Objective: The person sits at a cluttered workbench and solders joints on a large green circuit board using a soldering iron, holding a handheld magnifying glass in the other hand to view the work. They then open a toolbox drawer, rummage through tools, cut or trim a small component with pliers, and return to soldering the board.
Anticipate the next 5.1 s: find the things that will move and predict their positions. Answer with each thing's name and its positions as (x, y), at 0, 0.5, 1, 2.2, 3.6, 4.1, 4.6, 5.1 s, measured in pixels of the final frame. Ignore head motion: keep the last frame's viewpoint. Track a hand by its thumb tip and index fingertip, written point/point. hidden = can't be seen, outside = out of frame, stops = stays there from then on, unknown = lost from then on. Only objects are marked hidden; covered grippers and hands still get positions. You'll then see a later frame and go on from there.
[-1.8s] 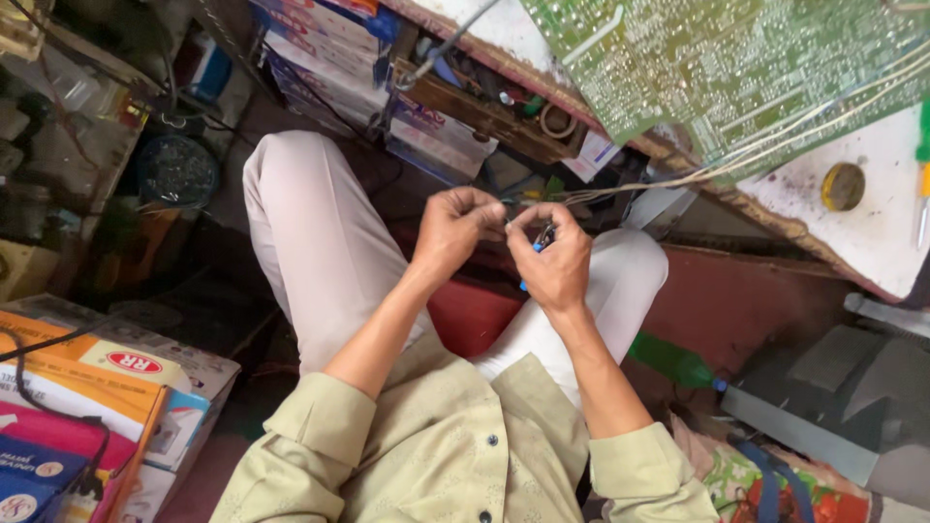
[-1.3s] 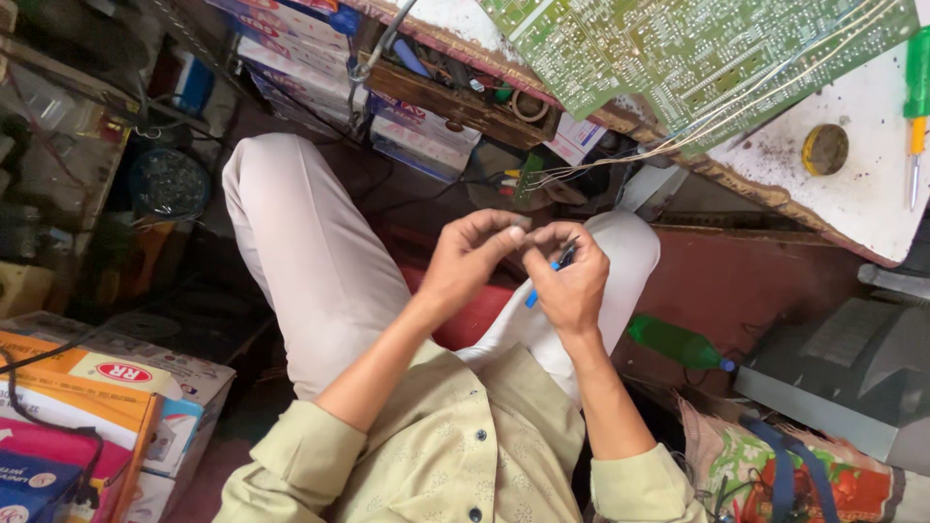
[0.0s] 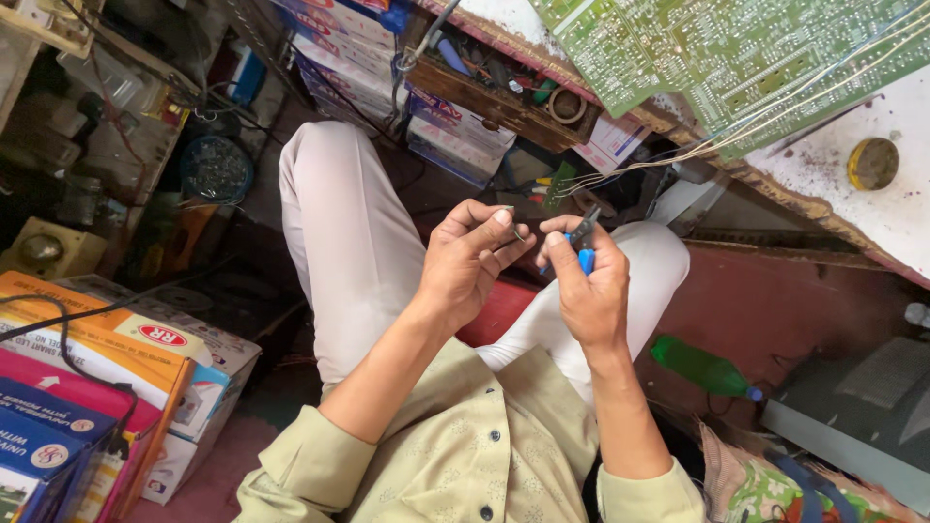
blue-handled cutting pliers: (580, 243) (571, 241) (554, 266) outside (903, 213) stops
small thin wire piece: (513, 234) (529, 235) hidden hidden hidden hidden (373, 137) (161, 178)
left hand: (501, 213)/(495, 220) (533, 240)/(524, 245) (496, 283)/(504, 273) unknown
right hand: (552, 237)/(546, 229) (540, 227)/(546, 227) (528, 274)/(536, 277) outside outside (749, 168)/(760, 151) (466, 101)/(460, 99) outside

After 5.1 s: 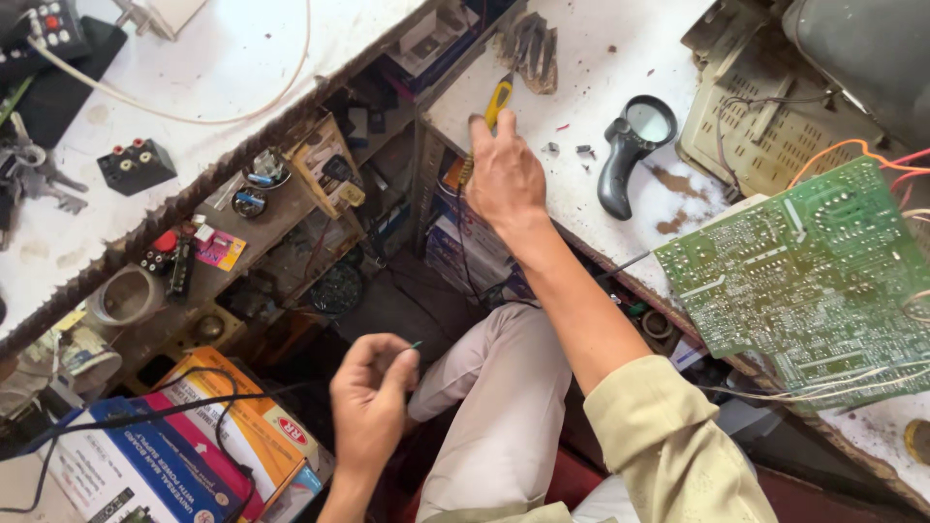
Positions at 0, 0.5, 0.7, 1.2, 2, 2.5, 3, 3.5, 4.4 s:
yellow soldering iron: (498, 99) outside outside outside outside outside outside outside outside
small thin wire piece: (413, 346) (621, 421) hidden hidden hidden hidden hidden hidden (929, 478)
left hand: (412, 352)/(408, 352) (614, 426)/(612, 422) outside outside outside outside outside outside outside/(912, 475)
right hand: (488, 156)/(479, 118) outside/(914, 521) outside outside outside outside outside outside outside

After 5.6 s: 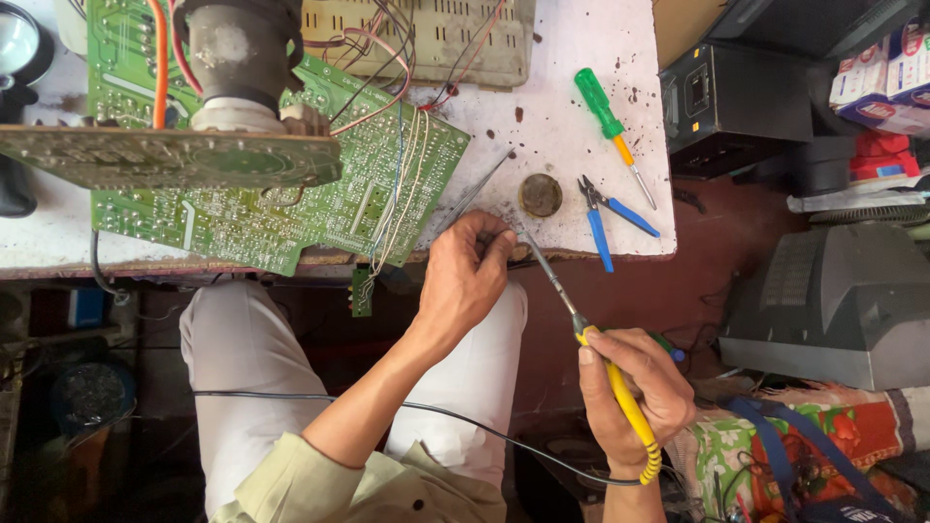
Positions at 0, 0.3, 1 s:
yellow soldering iron: (590, 341) (614, 350) (654, 375)
left hand: (510, 235)/(505, 239) (510, 238)/(507, 241) (532, 202)/(531, 196)
right hand: (589, 345)/(596, 333) (620, 359)/(631, 345) (660, 385)/(674, 371)

